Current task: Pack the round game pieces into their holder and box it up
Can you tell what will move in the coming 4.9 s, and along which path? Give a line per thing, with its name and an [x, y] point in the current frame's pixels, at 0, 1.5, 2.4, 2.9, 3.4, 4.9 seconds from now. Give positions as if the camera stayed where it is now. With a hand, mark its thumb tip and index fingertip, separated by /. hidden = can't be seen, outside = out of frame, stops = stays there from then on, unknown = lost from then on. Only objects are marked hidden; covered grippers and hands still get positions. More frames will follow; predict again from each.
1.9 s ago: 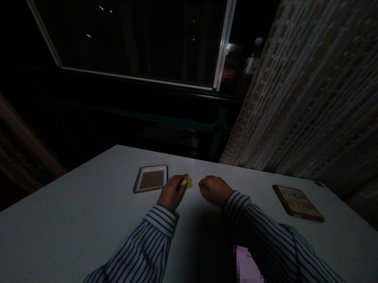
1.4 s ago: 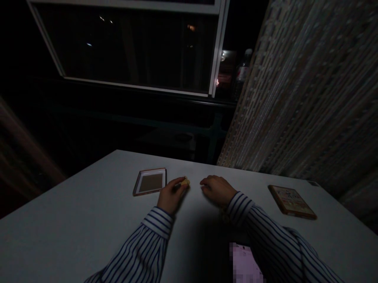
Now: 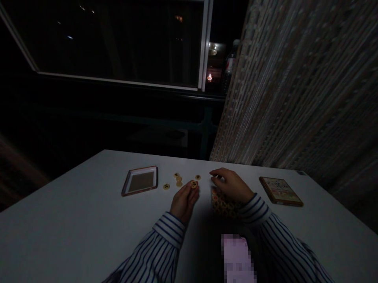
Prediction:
round wooden game piece: [194, 185] [202, 192] [205, 191] [206, 193] [207, 194] [224, 192]
left hand: [191, 184]/[193, 183] [200, 191]/[202, 188] [203, 193]/[203, 191] [205, 193]/[205, 191] [206, 194]/[205, 190] [211, 204]/[212, 201]
right hand: [213, 179]/[209, 174] [203, 194]/[203, 190] [205, 194]/[203, 188] [207, 193]/[203, 191] [206, 197]/[203, 190] [226, 194]/[222, 190]

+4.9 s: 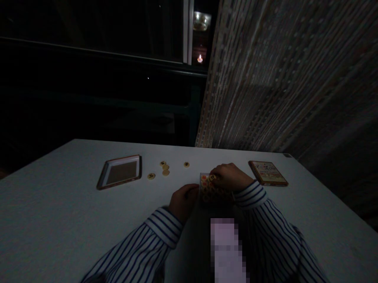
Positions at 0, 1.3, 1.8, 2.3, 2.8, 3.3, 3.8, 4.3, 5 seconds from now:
right hand: [215, 180]/[211, 176] [215, 183]/[213, 183] [216, 182]/[214, 184] [217, 182]/[213, 184] [216, 182]/[212, 183] [217, 182]/[212, 183] [217, 181]/[212, 182] [217, 182]/[212, 182] [216, 176]/[213, 177]

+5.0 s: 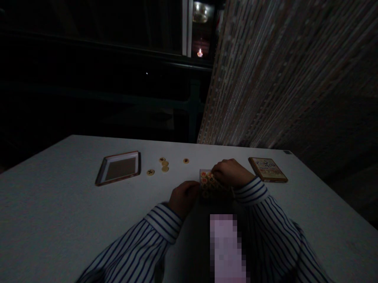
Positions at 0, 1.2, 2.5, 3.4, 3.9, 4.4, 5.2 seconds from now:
round wooden game piece: [186, 160] hidden hidden [190, 153] [197, 149] [205, 151] [207, 150]
left hand: [198, 188]/[200, 186] [196, 161]/[195, 159] [187, 163]/[189, 164] [190, 155]/[191, 149] [198, 152]/[199, 142] [206, 154]/[207, 141] [207, 153]/[209, 146]
right hand: [215, 172]/[213, 174] [219, 163]/[216, 165] [215, 155]/[212, 154] [215, 155]/[213, 155] [216, 153]/[213, 154] [210, 150]/[208, 151] [212, 150]/[208, 149]

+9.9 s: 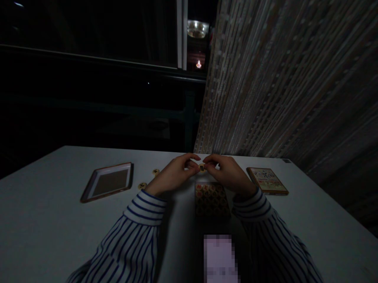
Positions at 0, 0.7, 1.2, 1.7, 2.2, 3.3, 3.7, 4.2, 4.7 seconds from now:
round wooden game piece: [202, 167] [201, 167] [200, 169] [201, 172] [199, 184] hidden hidden hidden hidden
left hand: [200, 168]/[202, 160] [199, 164]/[199, 157] [198, 167]/[199, 158] [197, 170]/[198, 160] [194, 174]/[196, 164] [193, 177]/[195, 169] [193, 178]/[196, 170] [194, 177]/[196, 170] [190, 171]/[192, 162]
right hand: [206, 165]/[202, 163] [204, 168]/[201, 164] [202, 173]/[200, 166] [202, 176]/[201, 170] [203, 184]/[201, 182] [204, 189]/[203, 191] [203, 189]/[203, 192] [203, 190]/[203, 193] [210, 180]/[209, 183]

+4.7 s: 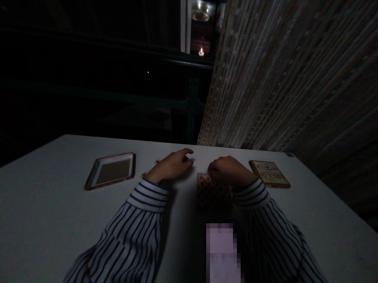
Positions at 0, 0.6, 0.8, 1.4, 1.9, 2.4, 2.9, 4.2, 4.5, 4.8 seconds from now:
left hand: [193, 162]/[195, 153] [186, 146]/[186, 143] [183, 144]/[183, 141] [155, 154]/[154, 151] [151, 177]/[149, 166] [156, 182]/[153, 166] [156, 182]/[153, 165] [157, 175]/[158, 168] [156, 175]/[156, 169] [163, 177]/[161, 171]
right hand: [213, 171]/[211, 174] [215, 160]/[213, 160] [213, 161]/[211, 162] [211, 158]/[209, 159] [177, 170]/[177, 168] [157, 176]/[162, 173] [159, 174]/[162, 173] [156, 168]/[157, 173] [159, 164]/[161, 166] [171, 163]/[171, 165]

